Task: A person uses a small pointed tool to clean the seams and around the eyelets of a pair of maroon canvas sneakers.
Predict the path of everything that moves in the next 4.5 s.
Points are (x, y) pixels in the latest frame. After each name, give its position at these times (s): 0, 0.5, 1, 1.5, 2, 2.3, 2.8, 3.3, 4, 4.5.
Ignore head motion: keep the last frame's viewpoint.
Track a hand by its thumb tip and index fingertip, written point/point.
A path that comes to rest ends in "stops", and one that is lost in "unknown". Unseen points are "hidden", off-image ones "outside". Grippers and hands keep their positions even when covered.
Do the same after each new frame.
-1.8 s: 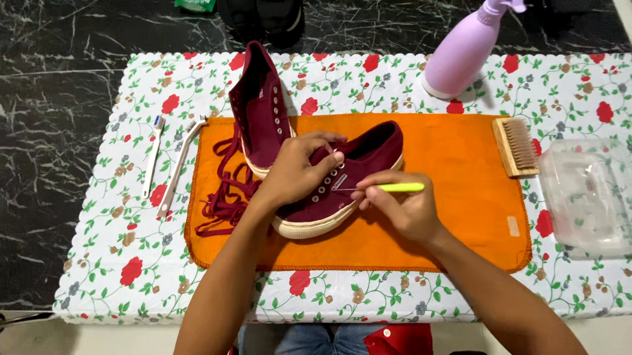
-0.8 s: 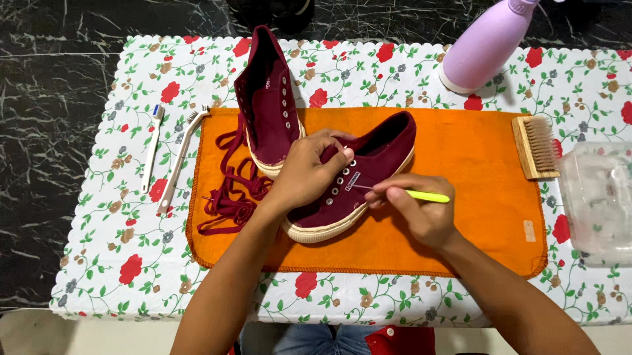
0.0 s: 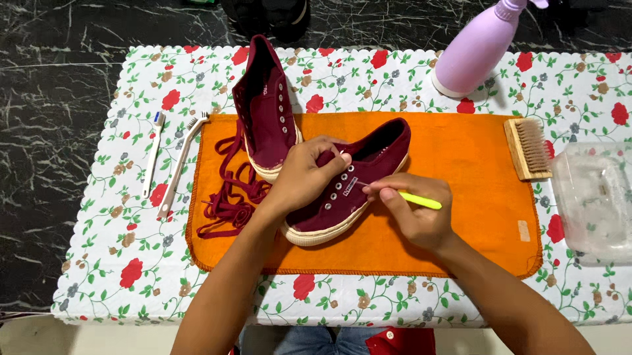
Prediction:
pointed tool with neon yellow handle: (403, 196) (404, 194) (394, 206) (390, 209) (384, 222) (383, 230) (376, 225) (382, 223) (380, 223) (387, 224)
right hand: (381, 187)/(370, 187) (386, 185)/(373, 190) (373, 197)/(361, 200) (372, 204)/(357, 205) (365, 220)/(351, 220) (362, 228)/(351, 221) (358, 221)/(345, 217) (363, 219)/(351, 217) (364, 221)/(349, 220) (370, 219)/(354, 222)

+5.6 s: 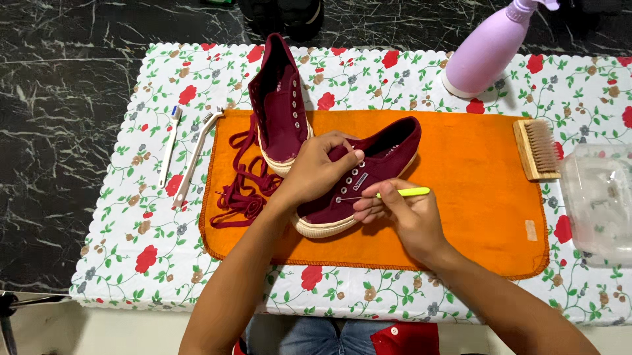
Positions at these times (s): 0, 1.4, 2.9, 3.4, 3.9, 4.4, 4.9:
pointed tool with neon yellow handle: (391, 193) (388, 216) (393, 231) (425, 202) (460, 166) (393, 202) (382, 207)
left hand: (358, 154)/(356, 158) (356, 162)/(355, 167) (342, 214)/(352, 164) (364, 186)/(359, 165) (354, 178)/(357, 171) (355, 169)/(352, 169) (354, 166)/(352, 169)
right hand: (385, 181)/(363, 196) (372, 211)/(358, 214) (375, 224)/(379, 224) (399, 209)/(390, 189) (454, 166)/(440, 156) (382, 199)/(365, 207) (370, 205)/(357, 214)

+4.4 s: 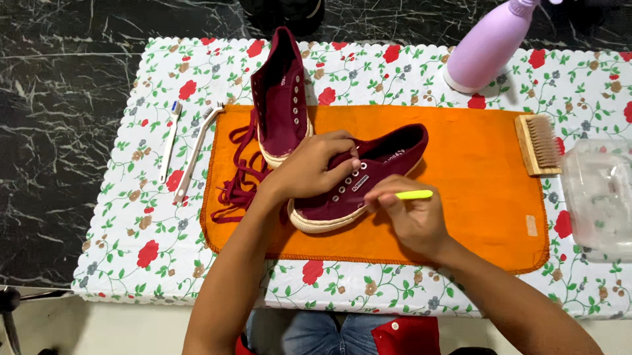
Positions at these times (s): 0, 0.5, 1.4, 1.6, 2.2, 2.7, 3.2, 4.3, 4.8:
pointed tool with neon yellow handle: (393, 196) (382, 201) (395, 189) (412, 177) (412, 179) (392, 189) (410, 185) (404, 182) (407, 176)
right hand: (383, 192)/(365, 201) (370, 199)/(358, 208) (378, 189)/(365, 195) (402, 168)/(386, 176) (398, 172)/(383, 183) (379, 185)/(369, 198) (401, 177)/(384, 192) (393, 176)/(378, 191) (398, 176)/(386, 183)

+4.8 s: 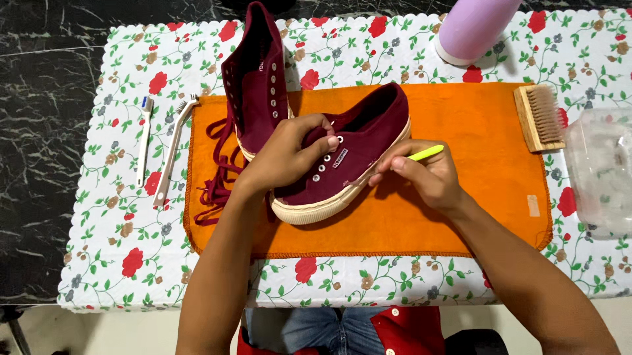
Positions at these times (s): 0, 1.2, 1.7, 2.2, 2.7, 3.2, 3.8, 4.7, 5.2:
pointed tool with neon yellow handle: (399, 163) (396, 163) (399, 163) (399, 164) (398, 163) (399, 163) (398, 164) (398, 163) (437, 131)
right hand: (389, 163)/(378, 171) (386, 162)/(374, 170) (387, 164)/(377, 172) (388, 164)/(378, 173) (388, 165)/(377, 173) (390, 163)/(377, 172) (389, 165)/(377, 171) (391, 161)/(380, 171) (428, 122)/(415, 136)

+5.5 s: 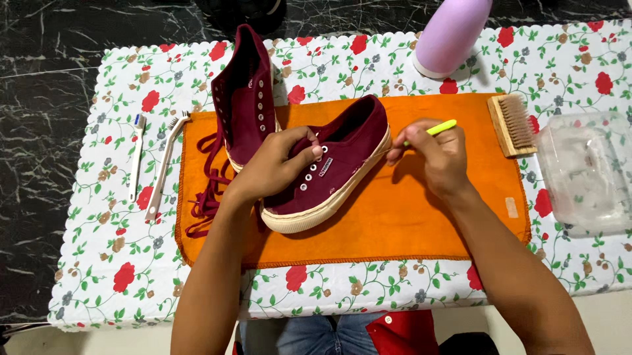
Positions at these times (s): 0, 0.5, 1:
maroon canvas sneaker: (326, 167) (326, 168) (341, 176)
pointed tool with neon yellow handle: (417, 137) (415, 134) (465, 115)
left hand: (319, 149)/(319, 152) (319, 153)/(320, 153) (351, 171)/(345, 155)
right hand: (410, 127)/(399, 141) (405, 126)/(391, 136) (474, 103)/(449, 113)

